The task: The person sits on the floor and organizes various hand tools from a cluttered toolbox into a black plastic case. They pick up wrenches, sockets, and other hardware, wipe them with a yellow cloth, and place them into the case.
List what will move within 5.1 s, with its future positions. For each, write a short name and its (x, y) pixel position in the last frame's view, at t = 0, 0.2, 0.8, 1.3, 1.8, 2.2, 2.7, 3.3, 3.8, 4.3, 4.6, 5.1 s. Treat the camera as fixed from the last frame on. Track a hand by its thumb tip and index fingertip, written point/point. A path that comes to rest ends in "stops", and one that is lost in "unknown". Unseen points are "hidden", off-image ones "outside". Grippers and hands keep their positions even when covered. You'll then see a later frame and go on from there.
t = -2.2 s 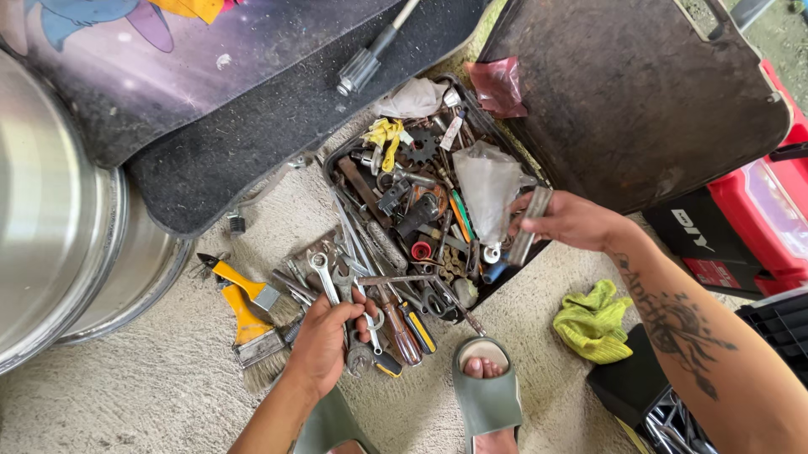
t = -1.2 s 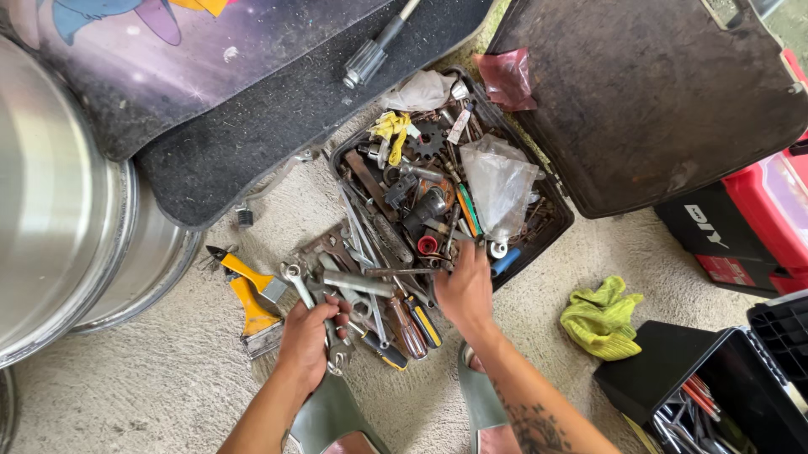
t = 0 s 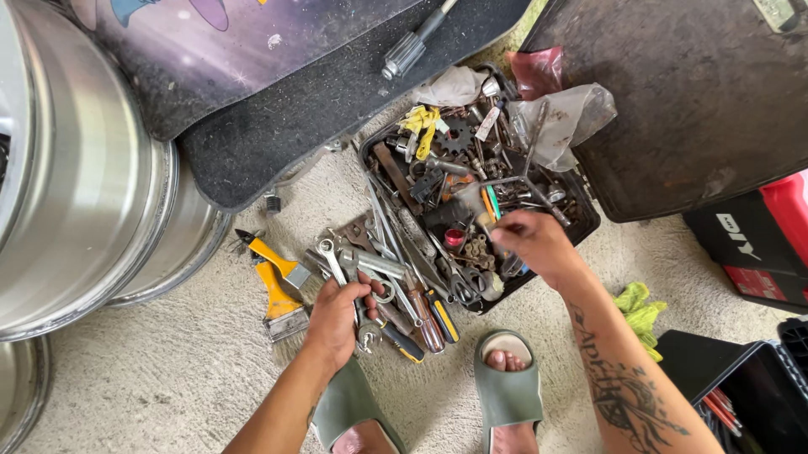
rusty flat wrench: (395, 175) (395, 175) (395, 175) (395, 175) (395, 175) (395, 175) (395, 175) (395, 175) (395, 175) (389, 170) (401, 190) (408, 204)
flat steel ring spanner: hidden hidden hidden hidden hidden (454, 284) (431, 269) (392, 313) stops
right hand: (496, 236)/(495, 230) (454, 277)/(450, 268) (497, 199)/(486, 188) (549, 205)/(532, 182) (507, 226)/(500, 217) (487, 261)/(467, 248) (460, 269)/(445, 260) (441, 258)/(435, 256) (422, 202)/(439, 192) (388, 190)/(406, 168) (413, 207)/(416, 197) (421, 234)/(418, 224)

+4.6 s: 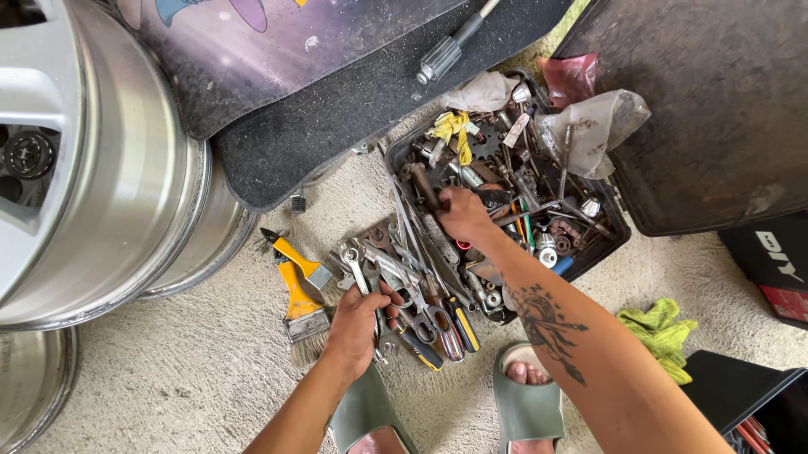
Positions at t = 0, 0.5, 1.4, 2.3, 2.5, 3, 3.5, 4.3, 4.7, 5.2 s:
black toothed sprocket: (485, 140) (485, 140) (485, 140) (485, 140) (485, 140) (500, 127) (431, 279) (410, 310) stops
crumpled white plastic bag: (481, 93) (481, 93) (481, 93) (481, 93) (481, 93) (481, 93) (481, 93) (486, 85) (503, 78) (503, 78)
rusty flat wrench: (427, 192) (436, 206) (399, 278) stops
left hand: (386, 299)/(388, 292) (382, 278)/(385, 280) (387, 299)/(372, 291) (390, 299)/(371, 294) (393, 299)/(367, 295) (394, 302)/(370, 299) (387, 306)/(374, 301) (388, 314)/(372, 310) (392, 316)/(376, 312) (388, 313)/(370, 307)
right hand: (439, 209)/(441, 200) (448, 238)/(445, 227) (480, 177)/(497, 167) (420, 309)/(407, 299) (454, 270)/(445, 252) (489, 163)/(497, 144) (444, 274)/(438, 263) (502, 133)/(493, 97) (490, 127)/(476, 111) (507, 134)/(488, 123)

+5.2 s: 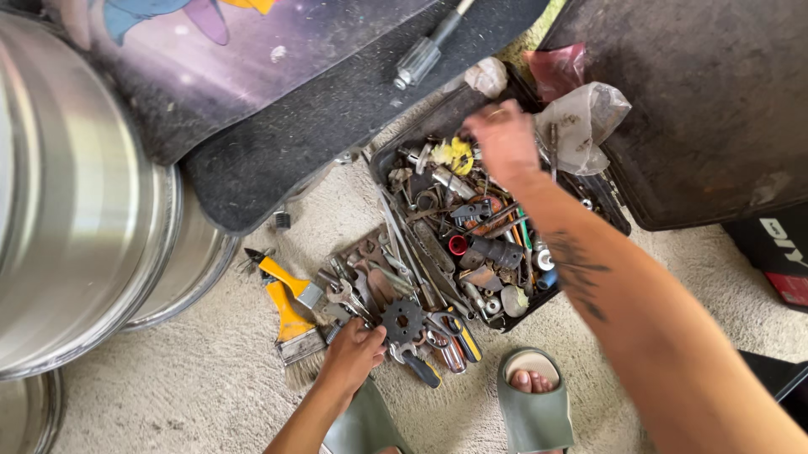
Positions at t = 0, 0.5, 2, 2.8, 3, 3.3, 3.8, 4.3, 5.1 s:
yellow-green cloth: (692, 356) (692, 356) (700, 291) (791, 274) (728, 299) outside (636, 289) (617, 364) (610, 332)
rusty flat file: hidden (501, 189) hidden (692, 283) (633, 291) (553, 302) (440, 318) (348, 331) (351, 354)
dark metal socket tube: hidden hidden hidden hidden hidden hidden hidden (538, 207) (470, 264)
left hand: (381, 328)/(363, 322) (384, 325)/(365, 319) (516, 224)/(514, 213) (671, 319)/(662, 341) (657, 328)/(662, 349) (684, 264)/(651, 267) (456, 248)/(471, 270) (373, 270)/(347, 266) (479, 297)/(498, 299)
right hand: (493, 137)/(474, 127) (505, 158)/(491, 150) (659, 303)/(650, 280) (794, 238)/(737, 233) (702, 259)/(667, 258) (758, 232)/(714, 230) (606, 305)/(596, 270) (539, 230)/(552, 212) (595, 347)/(626, 310)

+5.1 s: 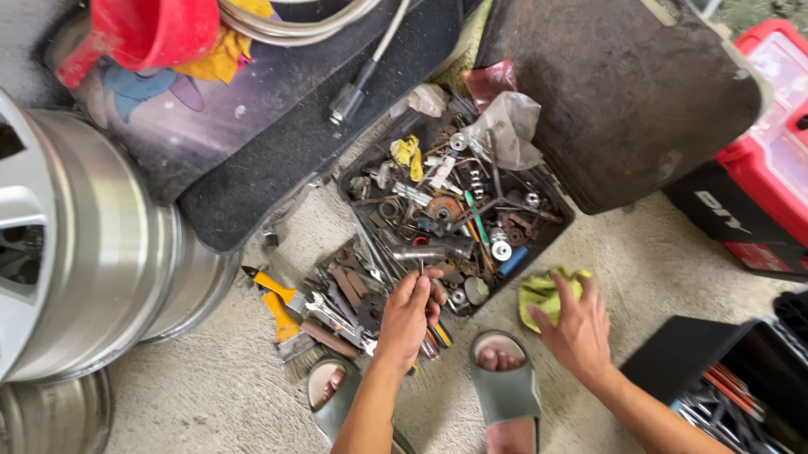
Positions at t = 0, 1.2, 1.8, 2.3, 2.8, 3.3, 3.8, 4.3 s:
yellow-green cloth: (550, 298) (572, 327) (585, 293) (585, 293) (585, 293) (584, 300) (539, 314) (519, 304)
dark metal socket tube: (419, 255) hidden (354, 304) stops
shiny chrome socket: hidden hidden hidden (471, 241) (503, 236) (441, 295) hidden hidden
left hand: (426, 279)/(443, 279) (318, 296)/(333, 308) (432, 303)/(409, 272) (442, 247)/(440, 210) (443, 256)/(433, 235) (451, 297)/(439, 280) (565, 356)/(554, 326) (514, 314)/(526, 309)
right hand: (535, 311)/(556, 277) (568, 343)/(577, 312) (483, 266)/(494, 244) (496, 230)/(491, 219) (494, 252)/(506, 226) (536, 283)/(549, 260) (565, 294)/(551, 302) (546, 312)/(540, 323)

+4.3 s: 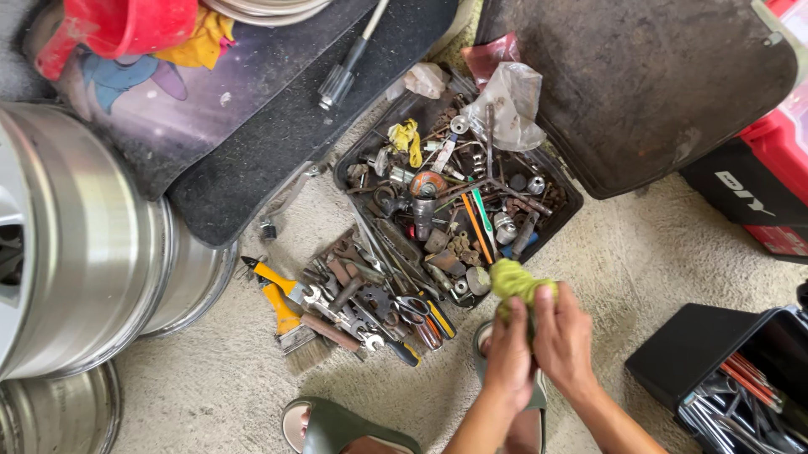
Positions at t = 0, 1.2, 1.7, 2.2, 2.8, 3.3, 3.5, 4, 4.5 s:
yellow-green cloth: (519, 288) (560, 273) (560, 273) (505, 303) (498, 286) (592, 285) (599, 285) stops
short grey metal socket: hidden (446, 265) (442, 291) hidden hidden (374, 292) (383, 293) hidden hidden
left hand: (511, 299)/(526, 293) (374, 305)/(344, 298) (447, 282)/(449, 281) (450, 270)/(493, 264) (455, 282)/(496, 269) (377, 290)/(379, 285) (391, 297)/(364, 290) (446, 273)/(411, 254) (481, 328)/(443, 275)
right hand: (546, 296)/(541, 308) (437, 287)/(444, 267) (460, 299)/(462, 299) (513, 308)/(519, 267) (485, 279)/(484, 274) (578, 290)/(599, 274) (577, 299)/(613, 268) (578, 342)/(593, 303) outside

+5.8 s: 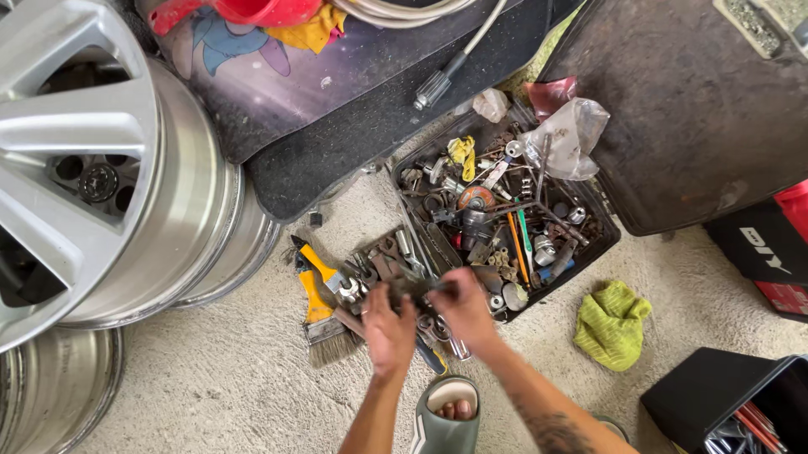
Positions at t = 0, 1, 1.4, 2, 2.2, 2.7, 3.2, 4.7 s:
black toothed sprocket: (414, 290) (548, 231) stops
short grey metal socket: hidden (379, 303) (370, 302) (607, 333) (768, 354) outside outside outside
bundle of flat metal tools: (391, 265) (396, 273) (419, 276) (655, 250) outside outside outside outside
left hand: (403, 295)/(390, 284) (393, 307)/(379, 303) (387, 307)/(375, 303) (628, 267)/(594, 233) outside/(791, 349) (804, 451)/outside (770, 445)/(758, 449) (752, 438)/(715, 397)
right hand: (431, 292)/(442, 280) (397, 310)/(410, 261) (426, 295)/(426, 261) (665, 314)/(630, 272) outside outside outside outside

